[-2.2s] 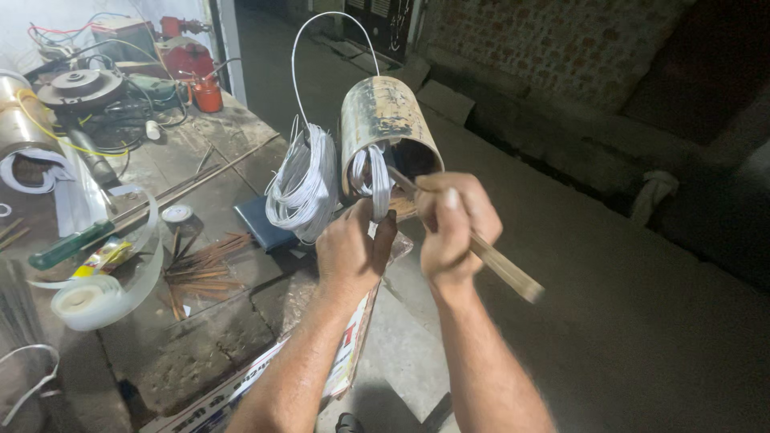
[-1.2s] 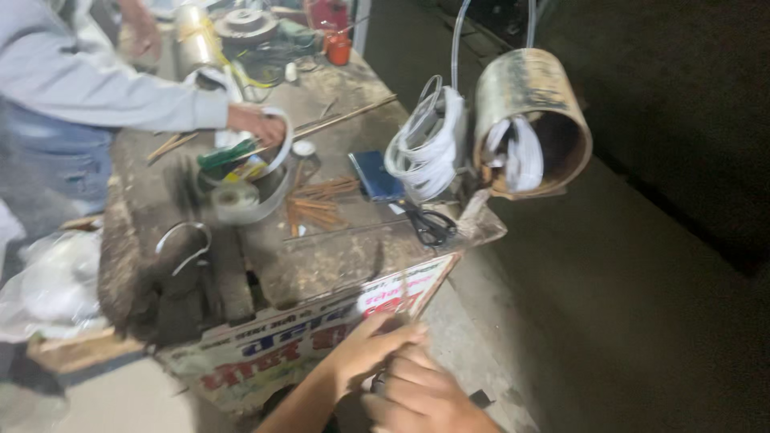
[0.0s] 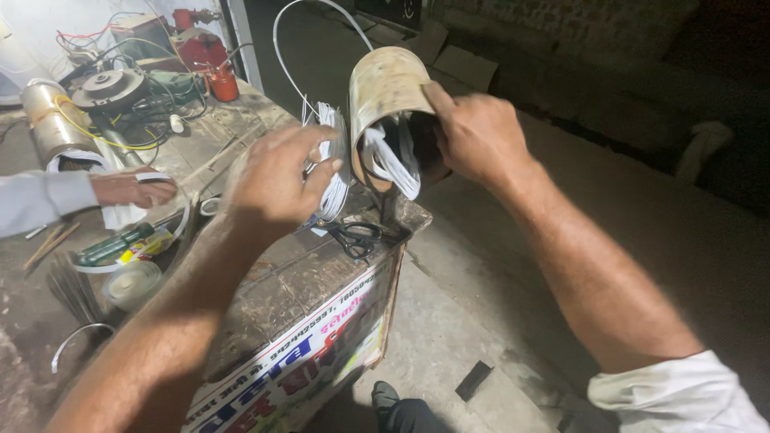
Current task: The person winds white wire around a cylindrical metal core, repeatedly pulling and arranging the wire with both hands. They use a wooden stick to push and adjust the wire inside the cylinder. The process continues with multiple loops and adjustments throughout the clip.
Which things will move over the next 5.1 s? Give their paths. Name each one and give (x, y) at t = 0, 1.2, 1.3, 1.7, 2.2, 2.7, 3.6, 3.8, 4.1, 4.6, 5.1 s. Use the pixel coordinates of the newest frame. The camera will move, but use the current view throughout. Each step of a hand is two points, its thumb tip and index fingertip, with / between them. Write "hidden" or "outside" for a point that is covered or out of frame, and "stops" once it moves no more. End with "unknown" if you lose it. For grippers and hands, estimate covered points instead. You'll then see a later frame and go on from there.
left hand: (333, 165)/(329, 138) (397, 195)/(385, 181) (399, 193)/(388, 180) (397, 192)/(385, 188) (374, 166)/(375, 144) (415, 198)/(402, 143) (407, 198)/(394, 136) (413, 192)/(402, 134) (385, 180)/(369, 83) (391, 181)/(381, 97) (387, 158)/(354, 102)
right hand: (443, 128)/(434, 84) (427, 188)/(425, 177) (419, 201)/(419, 178) (419, 201)/(417, 184) (408, 198)/(413, 173) (407, 188)/(412, 179) (407, 191)/(413, 180) (408, 188)/(412, 169) (425, 177)/(475, 105) (413, 175)/(448, 117) (420, 156)/(444, 121)

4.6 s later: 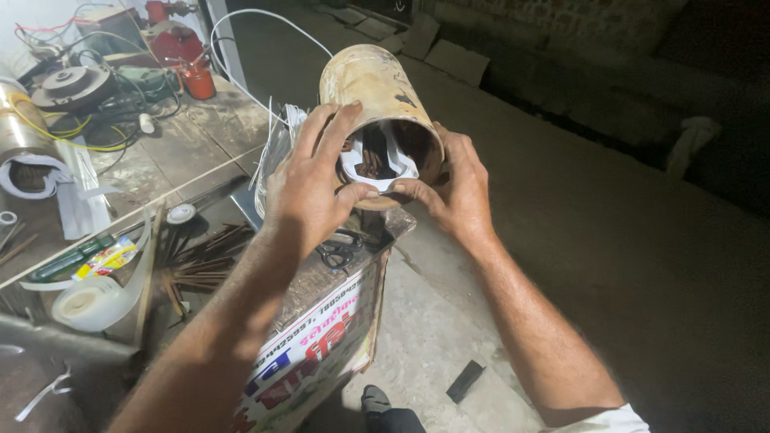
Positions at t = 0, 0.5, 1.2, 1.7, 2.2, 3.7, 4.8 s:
thin dark rod: hidden hidden hidden (63, 365) hidden (461, 253) (459, 258)
left hand: (369, 196)/(355, 108) (365, 171)/(326, 113) (259, 218)/(250, 195) (221, 300)/(213, 296) (135, 363)/(128, 346) (347, 165)/(356, 87) (347, 168)/(355, 90)
right hand: (394, 187)/(430, 126) (401, 168)/(426, 129) (455, 224)/(478, 191) (443, 348)/(441, 343) (415, 379)/(411, 365) (397, 190)/(410, 197) (397, 189)/(410, 196)

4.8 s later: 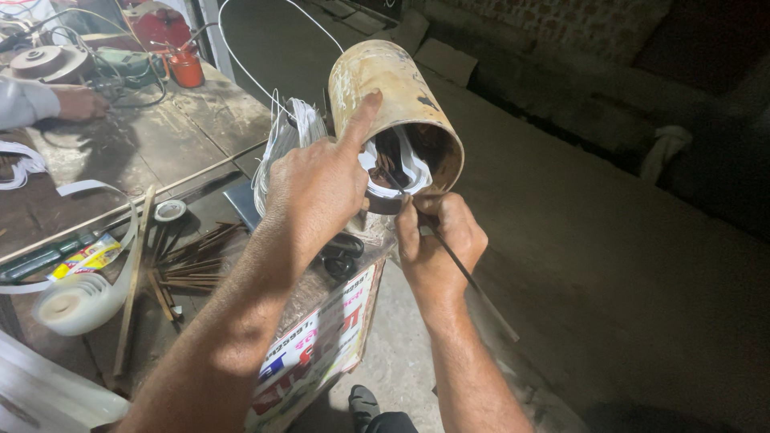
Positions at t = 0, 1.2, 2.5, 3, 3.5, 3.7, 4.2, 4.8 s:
cylindrical metal motor core: (393, 119) (394, 124) (395, 118) (367, 112) (356, 101) (356, 101) (358, 133) (352, 121)
thin dark rod: (462, 267) (343, 295) hidden hidden hidden hidden hidden hidden
left hand: (355, 173)/(367, 91) (352, 177)/(355, 105) (290, 324)/(291, 297) (293, 231)/(283, 210) (210, 280)/(211, 253) (56, 257)/(125, 231) (120, 175)/(182, 155) (172, 174)/(228, 175)
right hand: (409, 198)/(422, 206) (355, 323)/(370, 325) (436, 187)/(457, 136) (350, 203)/(362, 140) (456, 130)/(478, 106) (441, 113)/(479, 71) (417, 101)/(417, 104) (408, 106)/(411, 110)

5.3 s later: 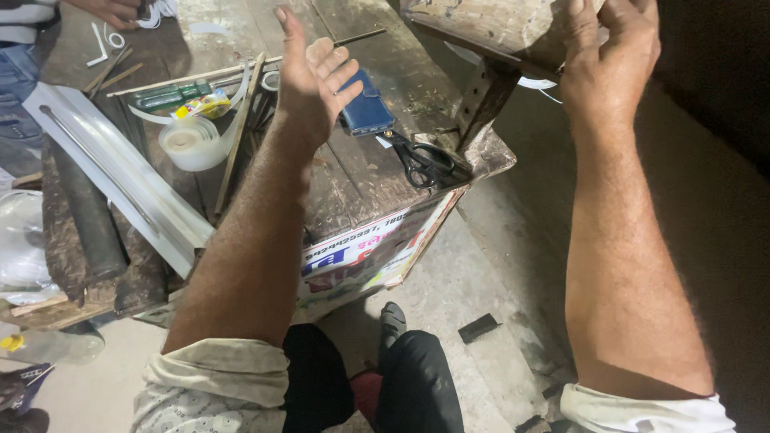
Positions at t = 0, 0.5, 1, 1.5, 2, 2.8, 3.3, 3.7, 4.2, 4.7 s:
cylindrical metal motor core: (496, 19) (499, 14) (500, 13) outside outside outside outside outside outside outside
coiled bundle of white wire: hidden hidden hidden hidden (665, 15) (584, 134) stops
left hand: (279, 18)/(327, 45) (289, 16)/(335, 41) (292, 18)/(332, 43) outside/(352, 10) (474, 48)/outside (471, 40)/(482, 1) (483, 52)/(495, 11) (498, 68)/(498, 18) (511, 75)/(506, 46) (512, 95)/(512, 69)
right hand: outside/(569, 18) outside/(576, 10) (577, 4)/(583, 6) (580, 3)/(602, 8) (572, 106)/(603, 86) (559, 84)/(567, 73) (554, 36)/(567, 20) (553, 49)/(556, 21) (568, 51)/(598, 22) (564, 51)/(591, 27)

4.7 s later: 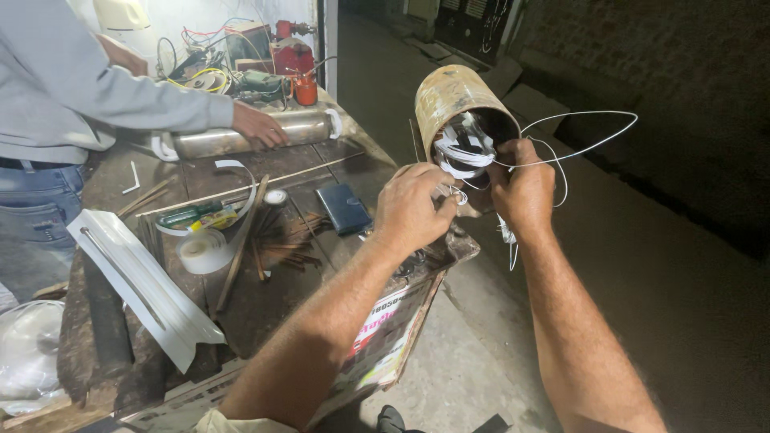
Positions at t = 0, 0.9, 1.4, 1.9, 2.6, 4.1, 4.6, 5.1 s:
left hand: (455, 199)/(451, 183) (470, 177)/(474, 147) (484, 155)/(476, 156) (490, 169)/(492, 153) (489, 165)/(492, 154) (485, 164)/(487, 155) stops
right hand: (490, 166)/(504, 150) (490, 170)/(502, 156) (488, 172)/(499, 156) (490, 169)/(502, 158) (489, 173)/(501, 164) (490, 173)/(499, 171) (503, 171)/(504, 181) (509, 177)/(509, 186)

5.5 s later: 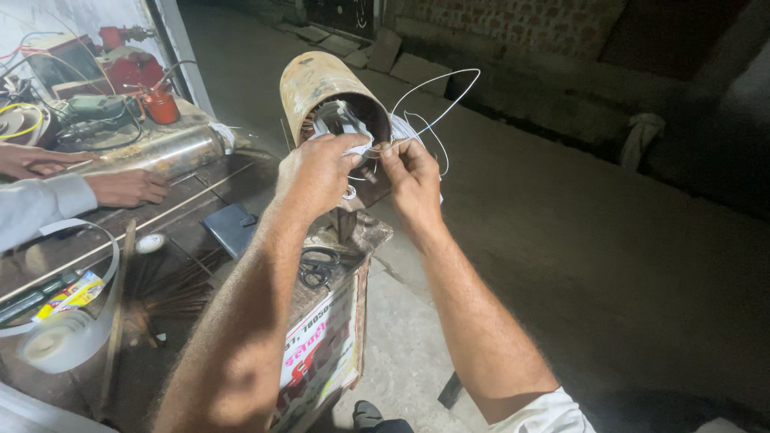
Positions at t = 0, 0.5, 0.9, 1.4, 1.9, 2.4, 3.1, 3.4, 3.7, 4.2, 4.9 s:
short piece of white wire: (380, 149) (388, 153) (371, 267) (438, 180) (291, 236) (193, 274) stops
left hand: (359, 159)/(367, 139) (355, 159)/(362, 142) (355, 157)/(355, 124) (357, 168)/(358, 130) (337, 163)/(338, 115) (339, 173)/(341, 147) (343, 174)/(345, 129) (337, 166)/(343, 125) (337, 173)/(339, 125) (340, 174)/(339, 123) (343, 175)/(345, 126)
right hand: (385, 149)/(383, 156) (410, 146)/(405, 153) (381, 266)/(385, 264) (451, 207)/(454, 205) (262, 330)/(267, 313) (416, 191)/(418, 181) (368, 178)/(373, 167) (374, 168)/(380, 164) (371, 148)/(374, 146) (385, 172)/(370, 139) (382, 184)/(358, 155)

